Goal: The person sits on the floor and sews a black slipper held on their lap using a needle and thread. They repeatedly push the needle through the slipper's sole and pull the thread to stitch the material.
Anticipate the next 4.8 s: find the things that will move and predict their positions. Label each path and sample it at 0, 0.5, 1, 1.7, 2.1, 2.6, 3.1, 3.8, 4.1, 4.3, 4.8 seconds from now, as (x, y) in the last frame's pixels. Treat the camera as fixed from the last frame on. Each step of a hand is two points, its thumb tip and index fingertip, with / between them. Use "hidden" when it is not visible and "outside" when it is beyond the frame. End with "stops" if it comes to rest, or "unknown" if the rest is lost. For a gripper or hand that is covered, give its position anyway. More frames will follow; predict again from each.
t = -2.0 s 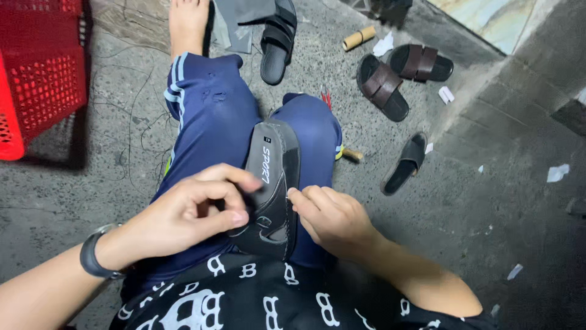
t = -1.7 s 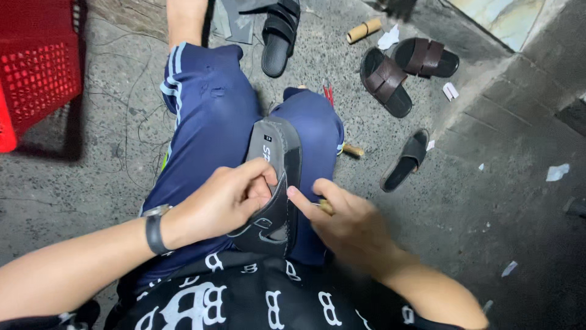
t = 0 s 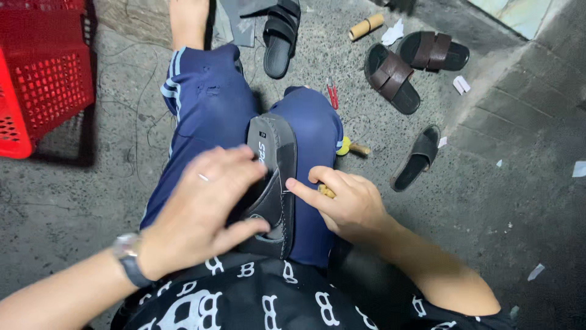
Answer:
black SPORT slipper: (272, 186) (275, 182) (273, 175) (293, 184) (240, 187) (265, 181) (284, 180) (271, 189) (270, 192) (274, 189) (270, 196)
wooden-handled sewing awl needle: (320, 191) (322, 188) hidden hidden (278, 200) (307, 192) (311, 193) (315, 195) (317, 195) (317, 203) (319, 224)
thin black thread: hidden (210, 150) (210, 150) (210, 150) (210, 147) (210, 144) (244, 160) (291, 183) (311, 193) (306, 195) (292, 200)
left hand: (264, 217)/(258, 163) (272, 221)/(268, 176) (277, 213)/(272, 179) (275, 266)/(303, 224) (237, 217)/(252, 216) (266, 196)/(266, 177) (211, 167)/(183, 167) (269, 195)/(274, 194) (261, 192)/(275, 179) (237, 191)/(274, 176) (222, 195)/(249, 179)
right hand: (323, 190)/(292, 181) (320, 182)/(289, 180) (295, 189)/(286, 180) (317, 210)/(314, 200) (286, 203)/(276, 187) (309, 197)/(282, 185) (313, 206)/(316, 196) (300, 206)/(300, 191) (351, 212)/(325, 187) (349, 229)/(317, 206) (314, 218)/(310, 218)

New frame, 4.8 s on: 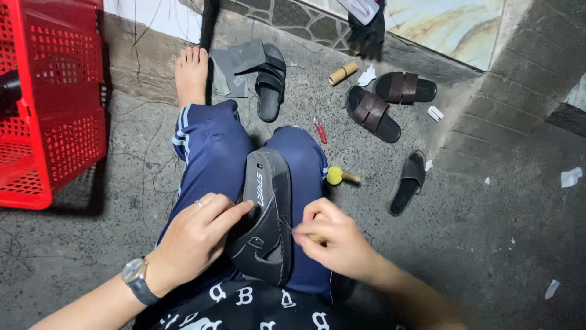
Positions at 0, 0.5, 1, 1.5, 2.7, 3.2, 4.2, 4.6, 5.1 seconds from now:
black SPORT slipper: (266, 215) (264, 213) (259, 211) (266, 207) (265, 210) (264, 209) (271, 207) (270, 204) (283, 201)
wooden-handled sewing awl needle: (311, 237) (298, 226) (285, 215) (275, 206) (308, 242) (365, 240) (316, 206) hidden hidden
thin black thread: (288, 223) (303, 196) hidden hidden (306, 210) (309, 208) hidden hidden hidden
left hand: (225, 217)/(248, 201) (230, 188)/(229, 184) (207, 148)/(205, 169) (275, 233)/(265, 215) (231, 216)/(257, 197) (178, 197)/(195, 177) (267, 233)/(259, 188) (277, 230)/(279, 203) (292, 242)/(277, 178)
right hand: (307, 232)/(303, 232) (336, 197)/(331, 179) (292, 210)/(274, 194) (289, 218)/(281, 202) (289, 239)/(289, 241) (413, 225)/(397, 230) (319, 207)/(288, 200) (295, 205)/(287, 198) (299, 216)/(293, 208)

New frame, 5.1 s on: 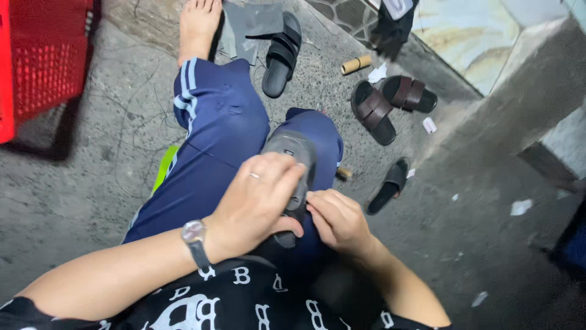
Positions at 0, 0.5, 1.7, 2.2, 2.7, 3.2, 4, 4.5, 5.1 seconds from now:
black SPORT slipper: (293, 188) (295, 180) (276, 188) (272, 197) (283, 191) (275, 194) (271, 190) (279, 190) (277, 185)
wooden-handled sewing awl needle: hidden hidden hidden (296, 239) (313, 197) (310, 198) (305, 199) (290, 187) (319, 195)
thin black thread: hidden (204, 154) hidden hidden hidden (321, 206) (262, 175) (219, 152) hidden
left hand: (301, 233)/(302, 165) (297, 233)/(303, 162) (270, 192)/(272, 191) (244, 190)/(280, 174) (258, 187)/(281, 176) (209, 162)/(239, 158) (232, 102)/(230, 125) (286, 214)/(277, 199) (271, 185)/(271, 180)
right hand: (309, 207)/(305, 197) (320, 211)/(308, 196) (302, 204)/(304, 193) (320, 232)/(293, 225) (328, 190)/(321, 187) (378, 222)/(377, 221) (312, 186)/(290, 164) (310, 197)/(298, 183) (304, 195)/(300, 181)

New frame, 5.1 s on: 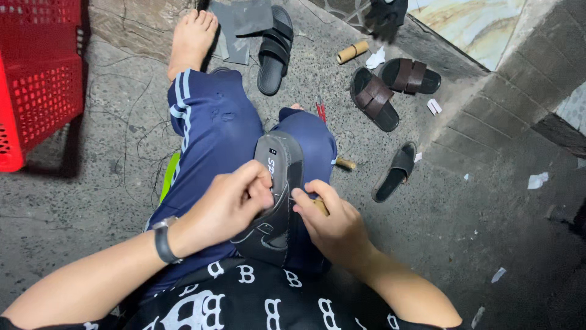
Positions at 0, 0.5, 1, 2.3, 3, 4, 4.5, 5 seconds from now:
black SPORT slipper: (276, 198) (280, 201) (275, 204) (280, 196) (284, 189) (275, 195) (274, 199) (272, 202)
wooden-handled sewing awl needle: (317, 204) (324, 236) (476, 234) (328, 196) hidden (309, 199) (317, 234) hidden
thin black thread: hidden hidden (249, 189) hidden (177, 191) (274, 198) (316, 201) hidden
left hand: (269, 199)/(269, 194) (238, 209)/(271, 185) (136, 125)/(140, 117) (280, 212)/(283, 176) (287, 206)/(276, 193) (267, 203)/(273, 194) (245, 206)/(280, 182) (164, 176)/(200, 145)
right hand: (302, 205)/(297, 193) (303, 231)/(295, 233) (497, 219)/(486, 208) (330, 191)/(300, 186) (315, 207)/(311, 196) (308, 204)/(292, 193) (298, 234)/(291, 234) (413, 188)/(404, 180)

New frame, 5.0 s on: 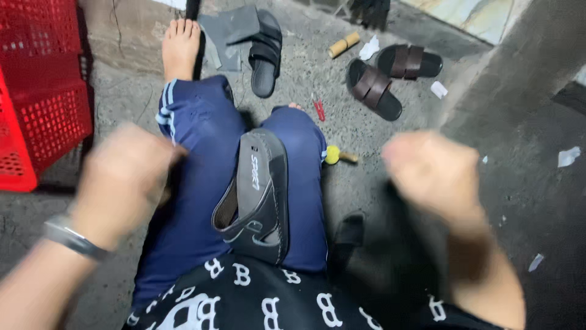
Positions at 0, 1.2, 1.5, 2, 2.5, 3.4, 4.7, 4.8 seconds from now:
wooden-handled sewing awl needle: hidden hidden (266, 186) (301, 192) (304, 211) (288, 200) (271, 182) (274, 185)
left hand: (152, 180)/(181, 146) (254, 207)/(258, 155) (250, 202)/(248, 169) (255, 199)/(255, 178) (230, 198)/(259, 175) (219, 153)/(231, 171) (243, 207)/(231, 213) (239, 197)/(250, 202)
right hand: (393, 168)/(385, 161) (301, 201)/(273, 181) (281, 197)/(269, 183) (296, 198)/(279, 184) (286, 209)/(285, 204) (294, 181)/(268, 168) (287, 193)/(280, 178) (283, 194)/(278, 179)

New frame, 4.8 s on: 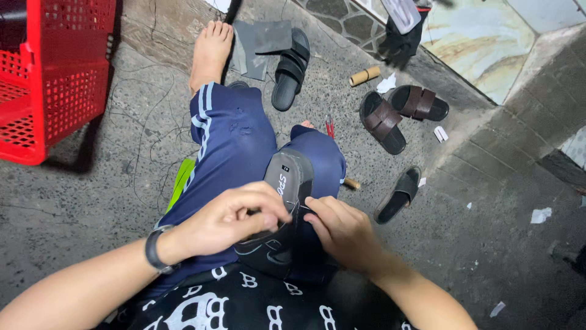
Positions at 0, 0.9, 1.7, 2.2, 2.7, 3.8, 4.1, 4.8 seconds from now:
black SPORT slipper: (282, 211) (286, 220) (286, 209) (284, 213) (283, 215) (277, 211) (280, 209) (291, 219)
wooden-handled sewing awl needle: (301, 206) (331, 227) (311, 220) (321, 209) (303, 204) (291, 200) (295, 204) (321, 212)
left hand: (275, 216)/(284, 223) (263, 210)/(293, 187) (292, 198)/(293, 219) (230, 150)/(231, 160) (283, 208)/(295, 181) (293, 219)/(293, 183) (272, 225)/(267, 230) (271, 200)/(285, 169)
right hand: (308, 216)/(306, 201) (323, 224)/(322, 222) (326, 198)/(301, 183) (329, 212)/(315, 194) (325, 213)/(307, 193) (305, 213)/(303, 201) (304, 217)/(302, 201) (353, 223)/(332, 205)

